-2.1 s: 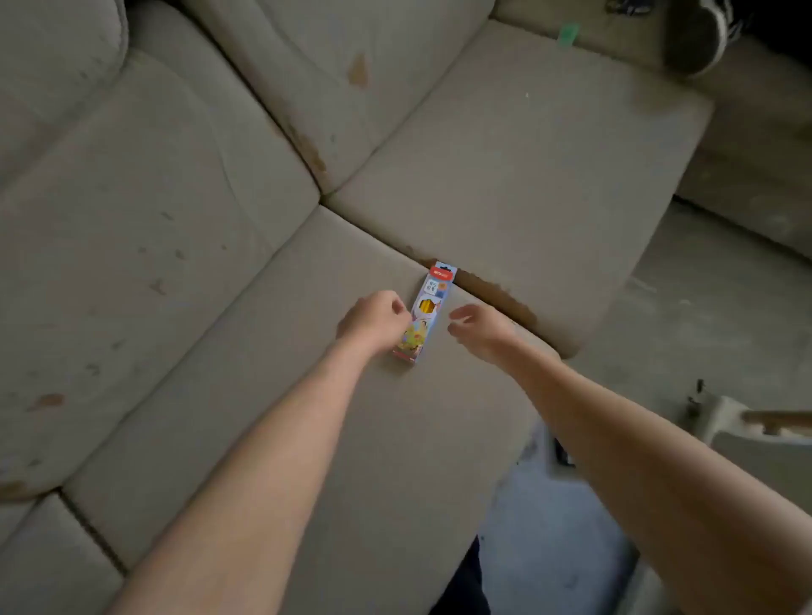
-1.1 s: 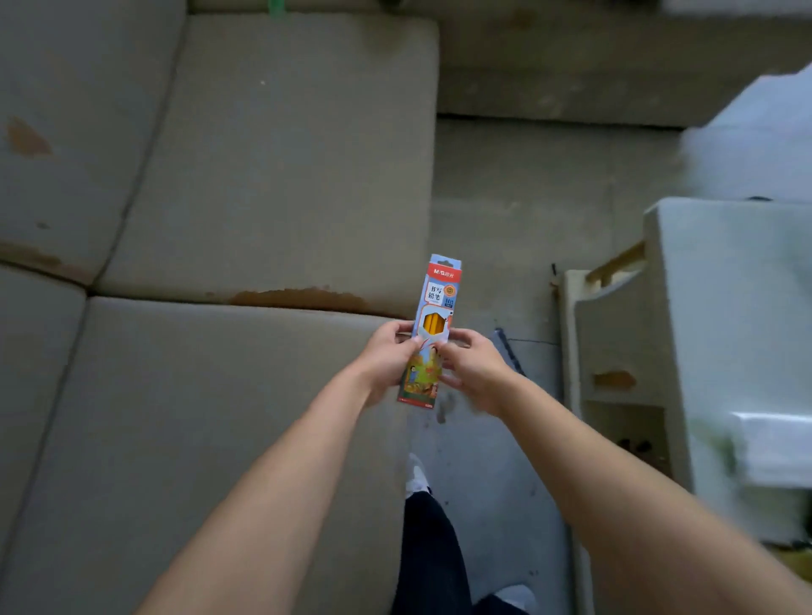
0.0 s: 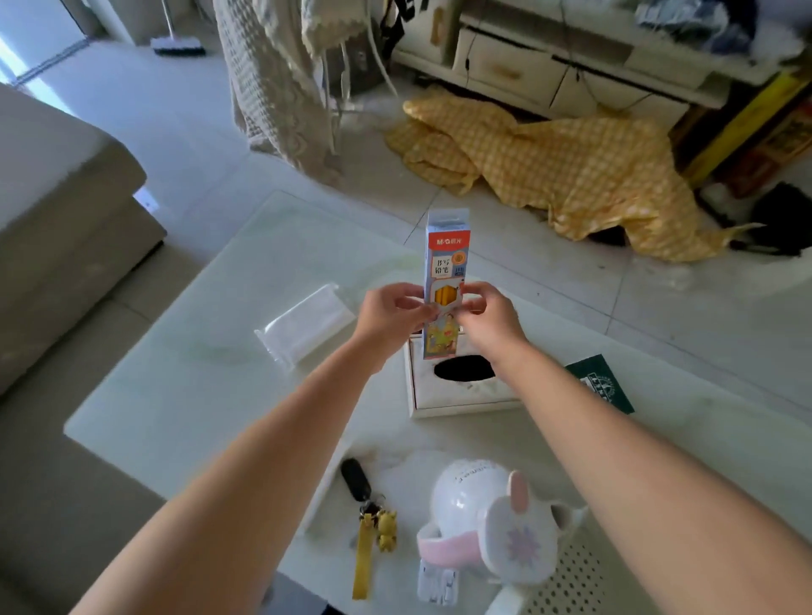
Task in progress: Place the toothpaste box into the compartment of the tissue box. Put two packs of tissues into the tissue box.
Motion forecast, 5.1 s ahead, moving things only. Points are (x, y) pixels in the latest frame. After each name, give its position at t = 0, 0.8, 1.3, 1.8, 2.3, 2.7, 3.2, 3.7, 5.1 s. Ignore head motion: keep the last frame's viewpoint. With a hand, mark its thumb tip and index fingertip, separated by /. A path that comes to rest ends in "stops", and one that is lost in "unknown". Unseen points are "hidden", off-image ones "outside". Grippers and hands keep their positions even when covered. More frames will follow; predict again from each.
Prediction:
white tissue pack in clear wrap: (324, 488) (324, 488) (324, 488) (324, 488) (324, 488) (324, 488) (324, 488) (312, 470) (456, 386)
left hand: (436, 310)/(431, 298) (426, 308)/(415, 302) (414, 359)/(406, 359) (431, 370)/(402, 359) (438, 330)/(414, 332) (414, 302)/(432, 318) (343, 377)/(343, 383) (270, 467)/(250, 481) (451, 374)/(436, 358)
right hand: (450, 299)/(454, 288) (448, 321)/(437, 299) (508, 357)/(524, 333) (490, 381)/(526, 385) (510, 347)/(521, 354) (546, 333)/(529, 332) (379, 379)/(371, 382) (315, 445)/(342, 413) (491, 387)/(503, 377)

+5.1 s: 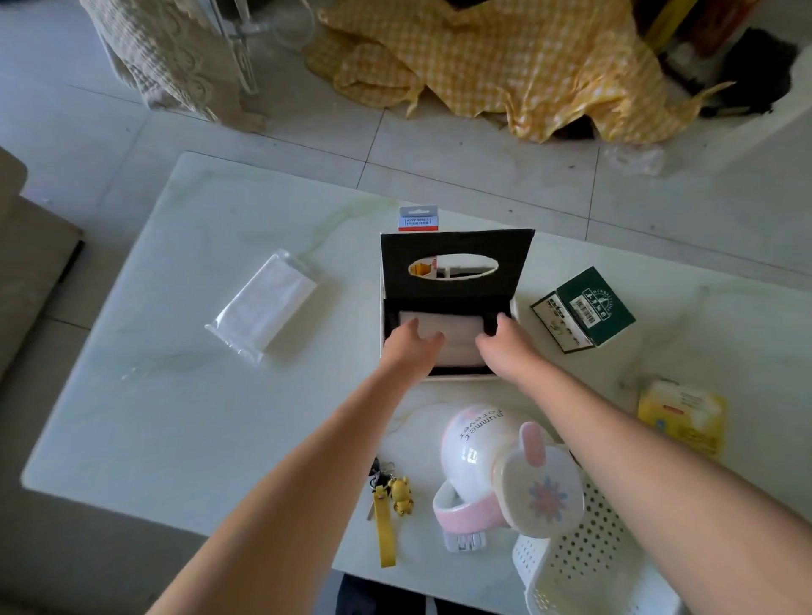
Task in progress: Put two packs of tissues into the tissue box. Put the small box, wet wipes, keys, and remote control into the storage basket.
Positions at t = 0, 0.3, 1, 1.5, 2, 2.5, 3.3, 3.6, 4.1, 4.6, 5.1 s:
white tissue pack in clear wrap: (444, 340) (426, 341) (426, 341) (426, 341) hidden hidden hidden hidden hidden hidden hidden
white tissue pack in clear wrap: (261, 306) (261, 306) (255, 322) (305, 322) (449, 329) (455, 332) (455, 332) (455, 332) (455, 332) hidden hidden
left hand: (435, 332)/(415, 316) (358, 319)/(369, 321) (222, 322)/(227, 339) (249, 306)/(254, 311) (395, 327)/(388, 316) (379, 305)/(368, 283) (418, 372)/(378, 338) (411, 369)/(375, 331) (427, 348)/(396, 313) (565, 311)/(538, 278) outside
right hand: (482, 335)/(492, 319) (402, 305)/(388, 316) (280, 306)/(314, 280) (343, 311)/(344, 312) (487, 323)/(500, 301) (535, 281)/(533, 274) (508, 358)/(514, 318) (515, 361)/(524, 318) (514, 348)/(529, 315) (634, 350)/(622, 337) outside

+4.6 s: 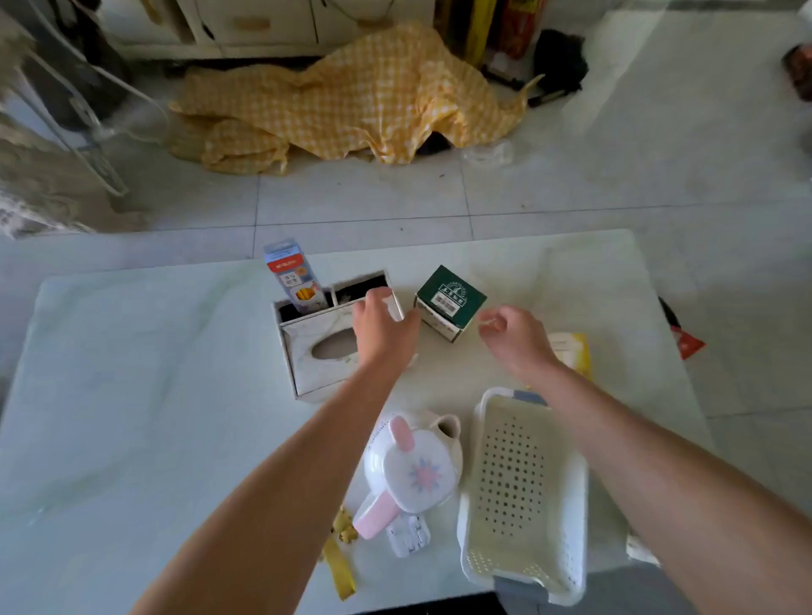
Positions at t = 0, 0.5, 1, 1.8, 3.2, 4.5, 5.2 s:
long white box: hidden (712, 532) (706, 519) (593, 483) (564, 439) (562, 448) (562, 448)
yellow wet wipes pack: (570, 353) (570, 353) (570, 353) (570, 353) (570, 353) (593, 399) (550, 515)
left hand: (413, 314)/(390, 293) (663, 442)/(667, 446) (680, 514)/(670, 509) (576, 495)/(560, 485) (537, 417)/(540, 410) (585, 401)/(559, 367) (543, 529)/(519, 517)
right hand: (483, 326)/(476, 318) (685, 437)/(689, 424) (678, 512)/(670, 501) (578, 486)/(573, 467) (580, 431)/(578, 399) (625, 397)/(623, 378) (593, 526)/(572, 494)

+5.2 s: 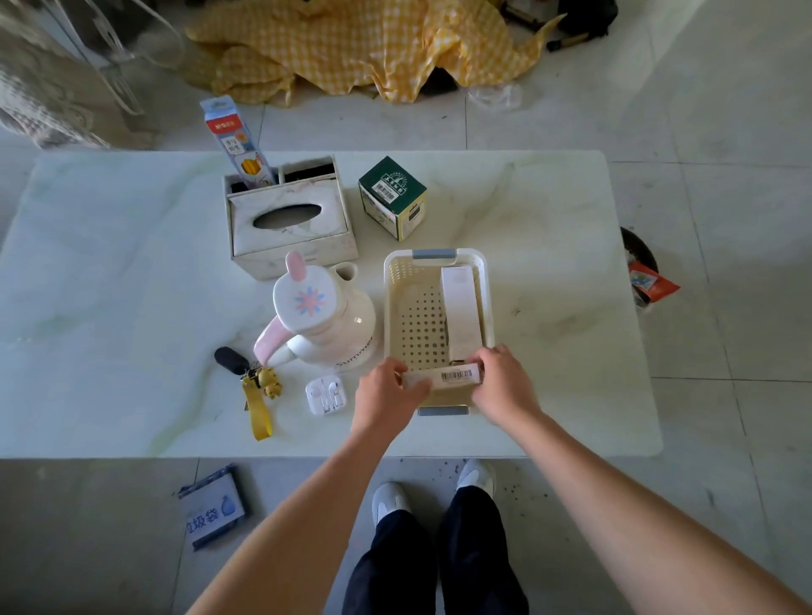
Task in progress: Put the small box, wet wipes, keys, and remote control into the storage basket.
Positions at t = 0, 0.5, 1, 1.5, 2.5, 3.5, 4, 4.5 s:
small green box: (393, 197) (393, 197) (393, 197) (393, 189) (426, 292) (422, 290) (432, 285) (432, 285)
white perforated storage basket: (438, 330) (438, 330) (438, 330) (438, 330) (438, 330) (441, 333) (451, 331) (459, 319)
left hand: (427, 380)/(411, 373) (419, 388)/(419, 379) (404, 274)/(413, 285) (391, 202)/(389, 198) (418, 293)/(407, 282) (424, 325)/(400, 291) (417, 343)/(418, 299) (366, 395)/(372, 392)
right hand: (480, 387)/(467, 361) (467, 394)/(464, 375) (462, 278)/(454, 280) (412, 201)/(421, 180) (439, 274)/(443, 270) (471, 312)/(480, 276) (497, 338)/(492, 320) (388, 384)/(379, 378)

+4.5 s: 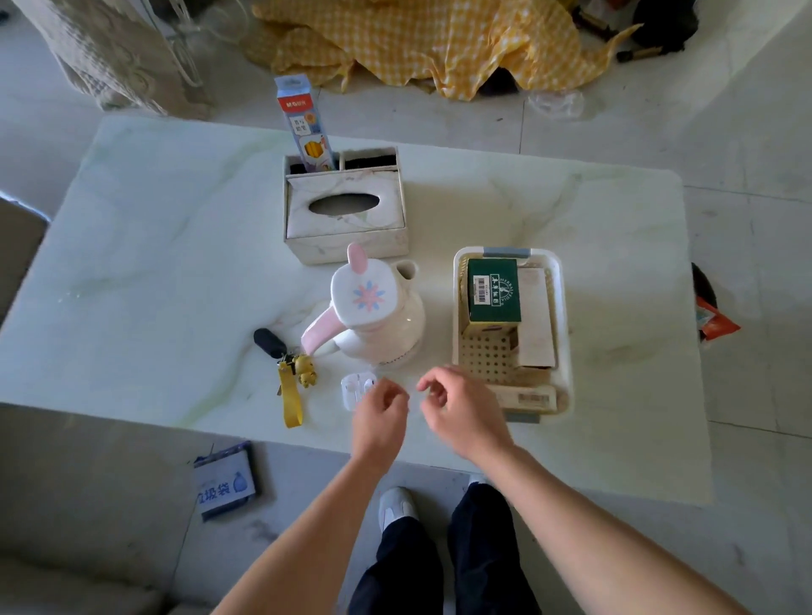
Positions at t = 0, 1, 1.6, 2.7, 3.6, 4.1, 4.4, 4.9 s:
keys with yellow strap and fob: (289, 372) (306, 419) (478, 341) (642, 242) stops
small clear earphone case: (358, 389) (358, 389) (358, 389) (359, 396) (474, 351) (477, 340) hidden hidden
white perforated storage basket: (511, 334) (511, 334) (511, 334) (511, 334) (511, 334) (511, 334) (511, 334) (528, 323)
left hand: (402, 402)/(409, 401) (297, 431)/(302, 425) (469, 361)/(461, 327) (342, 414)/(334, 385) (451, 363)/(455, 339) (474, 371)/(478, 376) (452, 367)/(442, 351) (493, 353)/(486, 333)
right hand: (428, 396)/(418, 388) (286, 427)/(293, 408) (489, 335)/(478, 329) (371, 408)/(372, 386) (463, 355)/(468, 350) (475, 347)/(473, 349) (464, 352)/(454, 350) (581, 355)/(572, 360)

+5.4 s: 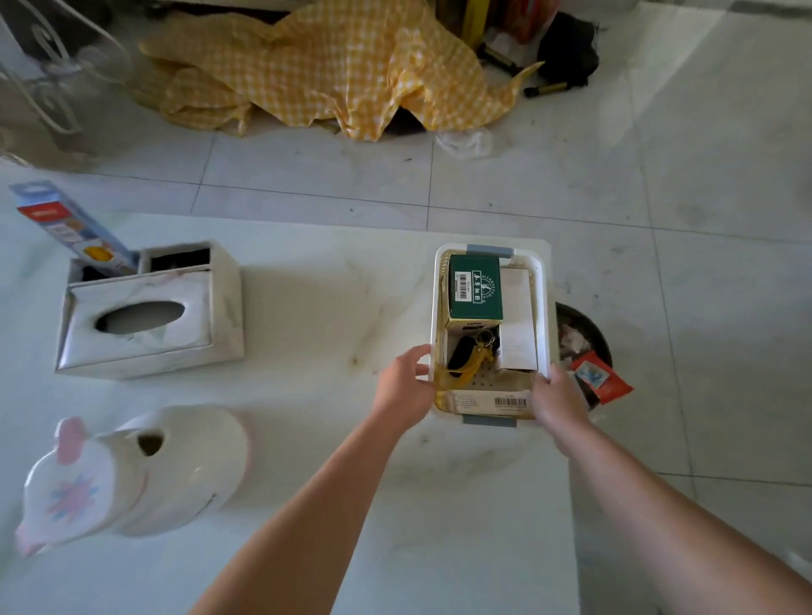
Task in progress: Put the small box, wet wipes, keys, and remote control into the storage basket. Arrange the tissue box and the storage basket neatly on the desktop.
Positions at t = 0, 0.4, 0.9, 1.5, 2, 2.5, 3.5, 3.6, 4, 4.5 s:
marble-patterned tissue box: (147, 313) (147, 313) (147, 313) (154, 307) (278, 286) (368, 271) (405, 271) (406, 268) (415, 269) (415, 269)
white perforated storage basket: (491, 334) (519, 305) (525, 298) stops
left hand: (444, 381)/(438, 344) (483, 338)/(464, 309) (262, 282)/(277, 284) (94, 321)/(91, 314) (211, 308)/(210, 283) (308, 287)/(307, 259) (349, 285)/(342, 269) (345, 285)/(336, 274) (190, 279)/(195, 275) (81, 454)/(102, 456)
right hand: (539, 373)/(539, 370) (566, 338)/(558, 336) (379, 298)/(401, 270) (196, 308)/(225, 292) (307, 297)/(339, 283) (444, 288)/(464, 267) (465, 304)/(473, 278) (469, 295)/(478, 267) (306, 352)/(286, 343) (115, 537)/(170, 414)

